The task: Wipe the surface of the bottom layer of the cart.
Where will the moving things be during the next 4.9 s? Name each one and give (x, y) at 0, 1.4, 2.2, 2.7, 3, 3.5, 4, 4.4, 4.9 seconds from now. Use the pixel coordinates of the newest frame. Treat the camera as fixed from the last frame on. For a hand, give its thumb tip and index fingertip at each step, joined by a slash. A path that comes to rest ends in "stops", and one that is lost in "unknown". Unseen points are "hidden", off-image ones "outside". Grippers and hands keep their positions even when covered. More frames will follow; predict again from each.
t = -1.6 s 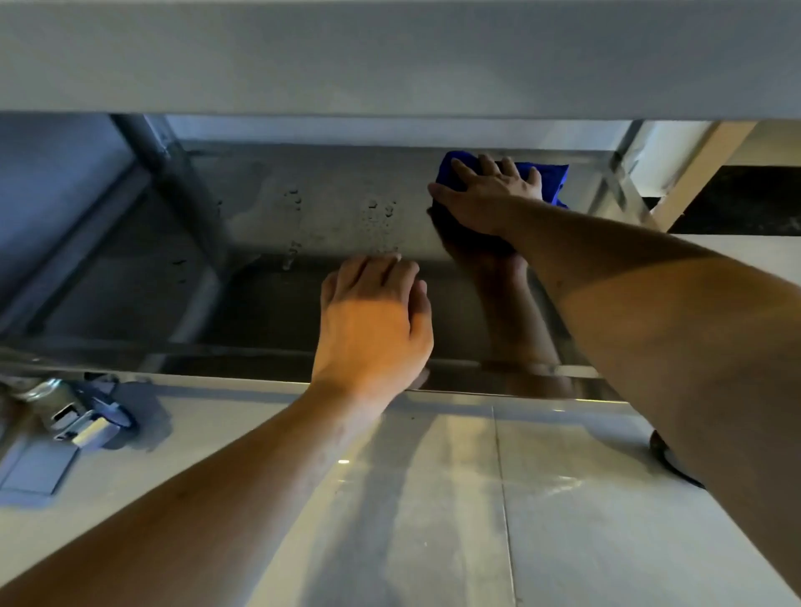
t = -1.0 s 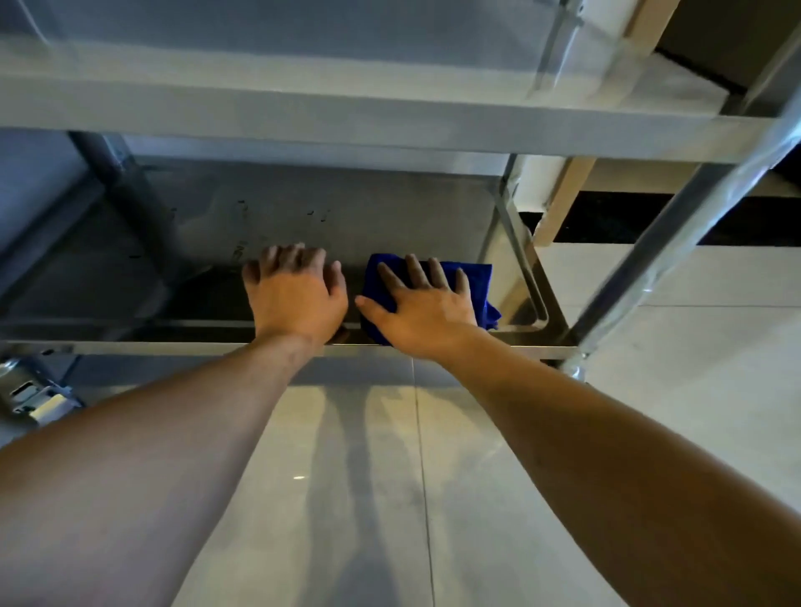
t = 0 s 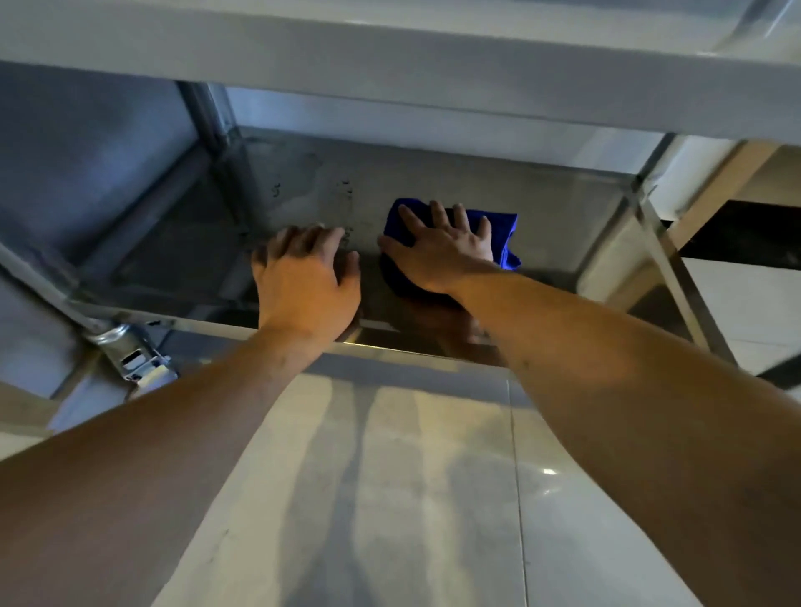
blue cleaning cloth: (451, 238) (451, 290) (362, 251) (372, 175) (371, 179) (354, 256) (281, 294) (284, 236) (302, 187)
left hand: (352, 253)/(340, 232) (338, 248)/(335, 252) (249, 238)/(246, 239) (259, 242)/(245, 235) (259, 242)/(246, 234) (238, 248)/(234, 230) (176, 242)/(184, 224) (158, 224)/(153, 220) (192, 246)/(157, 230)
right hand: (384, 236)/(406, 201) (371, 295)/(393, 248) (285, 256)/(311, 215) (307, 178)/(336, 153) (307, 180)/(334, 154) (278, 265)/(305, 222) (203, 319)/(206, 255) (207, 241)/(230, 206) (244, 176)/(262, 151)

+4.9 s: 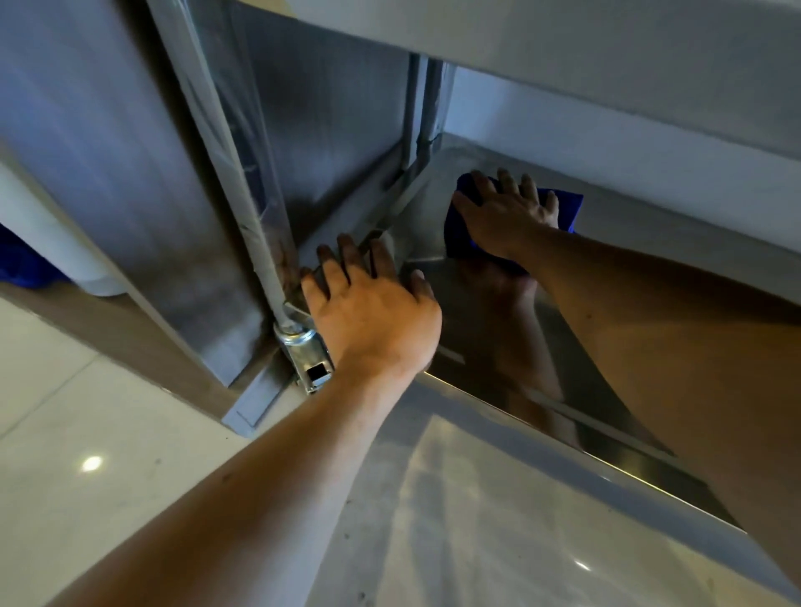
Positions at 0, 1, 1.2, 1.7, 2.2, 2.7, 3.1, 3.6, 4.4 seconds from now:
blue cleaning cloth: (513, 219) (467, 232) (459, 273) (657, 404) outside outside (586, 287) (551, 275) outside
left hand: (414, 271)/(372, 239) (377, 246)/(355, 228) (357, 238)/(350, 229) (473, 258)/(463, 294) (762, 399)/(698, 334) (731, 389)/(680, 309) (502, 281)/(452, 229) (533, 285)/(484, 229) outside
right hand: (459, 195)/(478, 169) (393, 231)/(392, 200) (358, 273)/(363, 227) (580, 387)/(583, 317) outside (772, 340)/outside (513, 258)/(542, 221) (480, 260)/(505, 209) outside

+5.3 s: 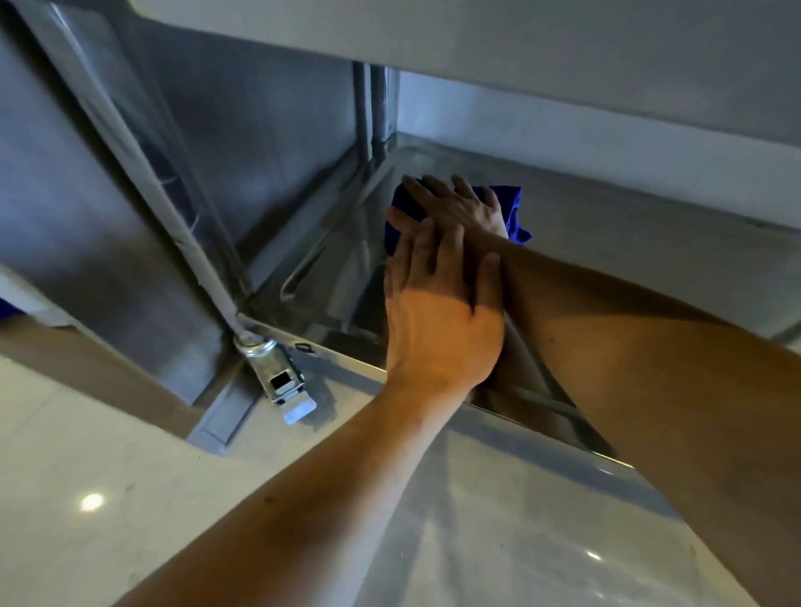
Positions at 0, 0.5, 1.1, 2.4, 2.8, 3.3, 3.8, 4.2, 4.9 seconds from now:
blue cleaning cloth: (458, 217) (533, 213) (794, 289) outside outside outside outside outside hidden
left hand: (486, 254)/(455, 225) (487, 261)/(452, 237) outside outside outside outside outside outside unknown
right hand: (393, 212)/(409, 173) (481, 192)/(498, 166) (733, 253)/(753, 228) outside outside outside outside outside unknown

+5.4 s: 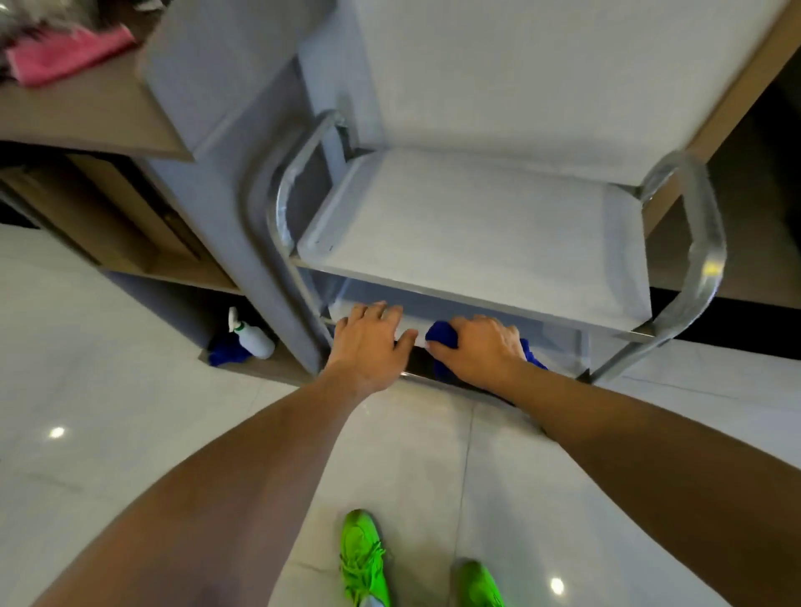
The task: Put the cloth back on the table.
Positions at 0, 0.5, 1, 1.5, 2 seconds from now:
blue cleaning cloth: (478, 347) (382, 183) outside outside outside
left hand: (411, 327)/(397, 303) (225, 86)/(196, 60) outside outside outside
right hand: (429, 338)/(448, 336) (272, 154)/(331, 167) outside outside outside

